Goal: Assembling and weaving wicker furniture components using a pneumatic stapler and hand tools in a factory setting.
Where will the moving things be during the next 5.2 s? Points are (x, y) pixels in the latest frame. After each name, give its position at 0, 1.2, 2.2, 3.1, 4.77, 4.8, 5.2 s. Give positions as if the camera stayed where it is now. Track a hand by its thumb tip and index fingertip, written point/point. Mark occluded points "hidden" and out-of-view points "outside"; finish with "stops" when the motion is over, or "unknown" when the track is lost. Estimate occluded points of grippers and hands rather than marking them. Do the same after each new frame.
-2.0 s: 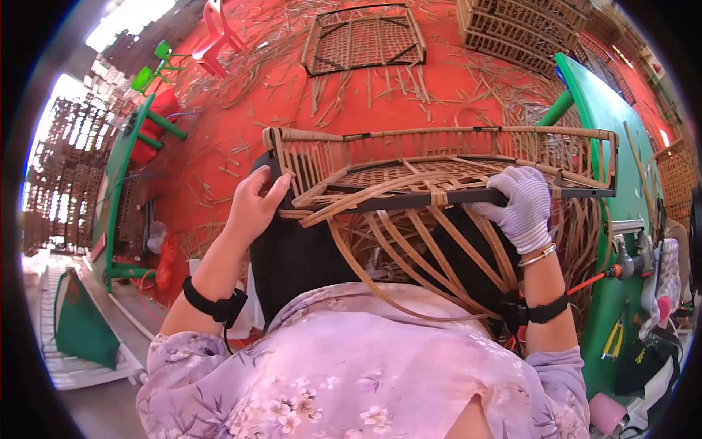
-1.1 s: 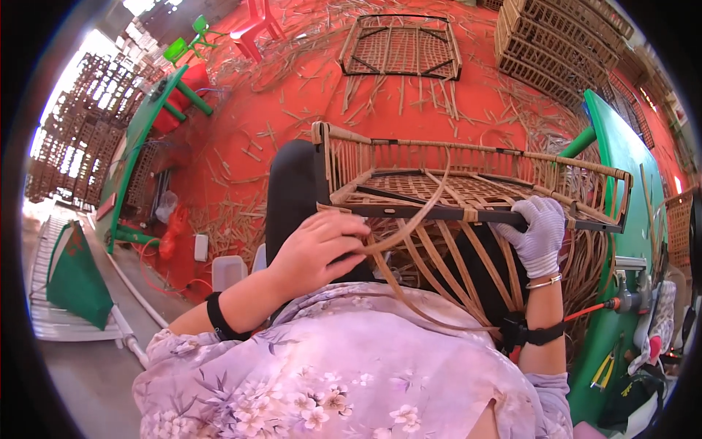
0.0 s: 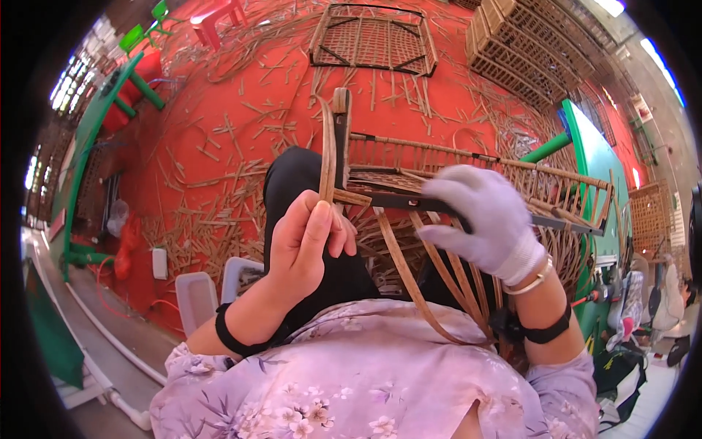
wicker basket frame with black rim: (461, 184) (477, 191) (475, 196) (482, 191) (480, 194) (480, 189) (484, 185)
long tan wicker strip: (328, 159) (337, 188) (327, 148) (317, 70) hidden hidden (367, 64)
left hand: (322, 207)/(334, 231) (348, 218)/(354, 259) (348, 168)/(350, 213) (339, 133)/(346, 123) (298, 124)/(304, 105) (301, 126)/(305, 106) (354, 121)/(357, 109)
right hand: (426, 233)/(437, 189) (368, 208)/(380, 197) (369, 229)/(383, 210) (368, 236)/(382, 216) (611, 283)/(601, 282) (610, 280)/(602, 280) (618, 279)/(613, 283)

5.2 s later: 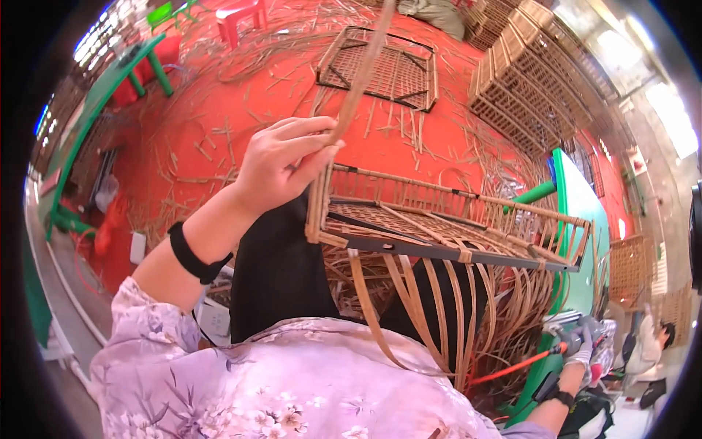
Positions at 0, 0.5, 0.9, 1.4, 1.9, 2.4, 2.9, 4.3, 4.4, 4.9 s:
wicker basket frame with black rim: (444, 223) (412, 223) (357, 219) (343, 215) (342, 218) (373, 225) (448, 227) (450, 237) (443, 236) (404, 230)
long tan wicker strip: (356, 93) (370, 104) (370, 110) (368, 106) (369, 104) (356, 106) (300, 67) (224, 109) (216, 129) (260, 125)
grey pneumatic stapler: (573, 331) (606, 291) (436, 239) (411, 231) (403, 234) (471, 270) (568, 325) (571, 338) stops
yellow-handled cutting pliers: (550, 393) (550, 393) (550, 393) (550, 393) (550, 393) (550, 393) (550, 393) (563, 396) (572, 389) (423, 229)
left hand: (329, 148)/(334, 137) (343, 152)/(339, 149) (348, 156)/(345, 151) (350, 156)/(346, 150) (350, 157)/(347, 150) (342, 159)/(336, 154) (281, 139)/(294, 128) (301, 188)/(313, 179) (299, 193)/(311, 182) (294, 178)/(310, 174)
right hand: (588, 325)/(582, 329) (591, 321)/(600, 291) (421, 309)/(430, 273) (393, 303)/(407, 274) (387, 302)/(398, 268) (453, 324)/(455, 277) (573, 326)/(568, 322) (549, 395)/(547, 400) (562, 377)/(561, 380) (448, 248)/(458, 211)

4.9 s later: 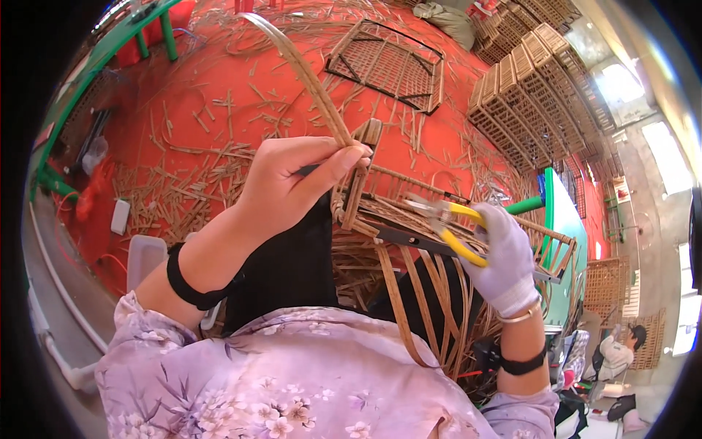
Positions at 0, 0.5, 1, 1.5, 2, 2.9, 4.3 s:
wicker basket frame with black rim: (444, 219) (419, 215) (451, 225) (453, 231) (470, 232) (463, 234) (397, 207)
long tan wicker strip: (316, 93) (330, 97) (311, 103) (269, 121) (313, 88) (395, 135) (405, 141)
grey pneumatic stapler: (552, 340) (552, 340) (552, 340) (552, 340) (552, 340) (546, 347) (431, 278)
yellow-handled cutting pliers: (450, 222) (408, 195) (422, 214) (545, 378) (534, 405) stops
left hand: (345, 154)/(356, 153) (352, 155)/(361, 152) (319, 122)/(340, 127) (282, 149)/(294, 135) (322, 155)/(331, 138) (386, 181)/(375, 177) (387, 192)/(380, 180)
right hand: (465, 242)/(479, 210) (431, 218)/(445, 186) (432, 212)/(454, 216) (533, 372)/(535, 387) (532, 370)/(535, 377) (558, 346)/(553, 349) (453, 338)/(469, 296)

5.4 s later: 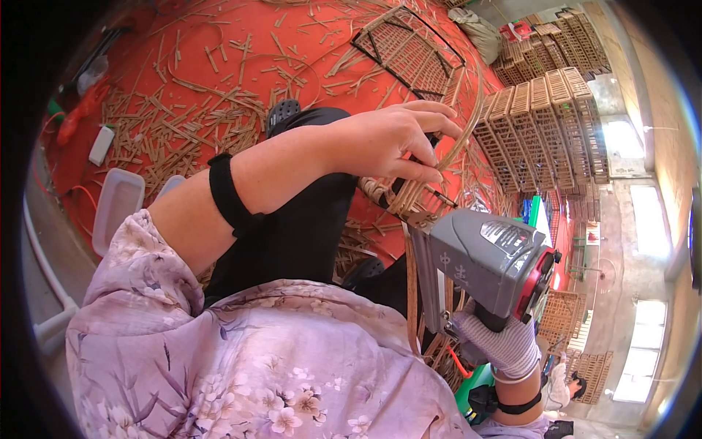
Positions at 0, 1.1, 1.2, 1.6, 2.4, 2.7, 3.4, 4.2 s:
wicker basket frame with black rim: (437, 200) (438, 201) (438, 201) (433, 202) (436, 214) (417, 193) (424, 196) (433, 199)
grey pneumatic stapler: (477, 274) (475, 274) (475, 274) (473, 270) (525, 359) (502, 378) (509, 373) (509, 373)
pink thermos bottle: outside outside outside outside outside outside outside (489, 427)
left hand: (433, 185)/(425, 172) (431, 182)/(422, 169) (430, 182)/(422, 168) (428, 180)/(416, 170) (310, 97)/(322, 77) (290, 80)/(297, 62) unknown
right hand: (454, 323)/(469, 283) (448, 325)/(463, 288) (448, 324)/(462, 287) (448, 315)/(458, 280) (521, 357)/(515, 350) (503, 376)/(496, 373) (477, 433)/outside (491, 412)/(491, 435)

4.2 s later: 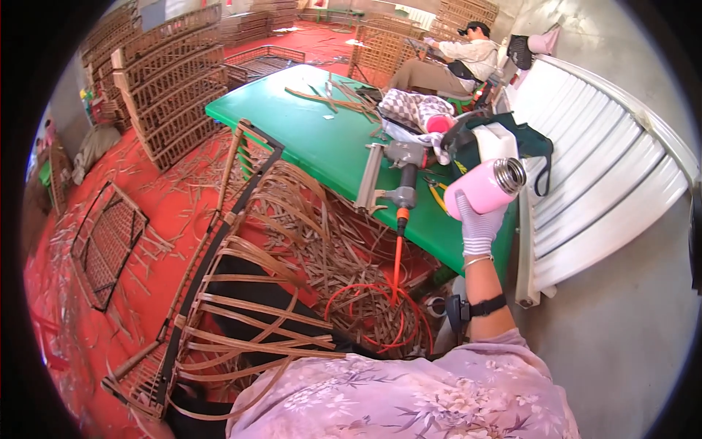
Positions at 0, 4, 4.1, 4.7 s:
wicker basket frame with black rim: (197, 263) (195, 288) stops
pink thermos bottle: (484, 189) hidden (289, 305) (267, 244)

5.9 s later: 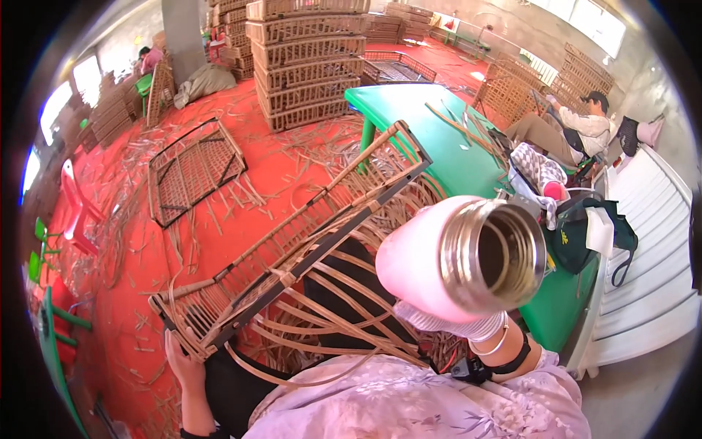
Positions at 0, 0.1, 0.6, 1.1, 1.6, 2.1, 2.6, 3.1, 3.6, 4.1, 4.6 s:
wicker basket frame with black rim: (287, 252) (284, 249) (292, 246) (285, 247) (283, 251) (288, 251) (290, 246) (295, 233) (287, 247) (289, 262) (269, 269)
pink thermos bottle: (455, 259) (458, 288) (516, 327) (552, 341) (600, 342) (628, 352) (638, 346) (601, 378) (572, 280) (580, 285) (584, 282)
left hand: (187, 331)/(183, 327) (187, 333)/(183, 329) (189, 332)/(174, 320) (198, 336)/(177, 319) (198, 331)/(178, 316) (194, 333)/(178, 318) (192, 332)/(178, 316) (191, 328)/(175, 313) (181, 334)/(168, 321) (188, 335)/(186, 341) (189, 334)/(178, 322)
right hand: (404, 306)/(416, 226) (446, 272)/(436, 212) (505, 244)/(509, 154) (570, 237)/(567, 127) (616, 242)/(606, 113) (654, 259)/(637, 119) (667, 263)/(650, 127) (613, 343)/(607, 253) (559, 271)/(579, 281) (566, 276)/(579, 287) (553, 293)/(560, 301)

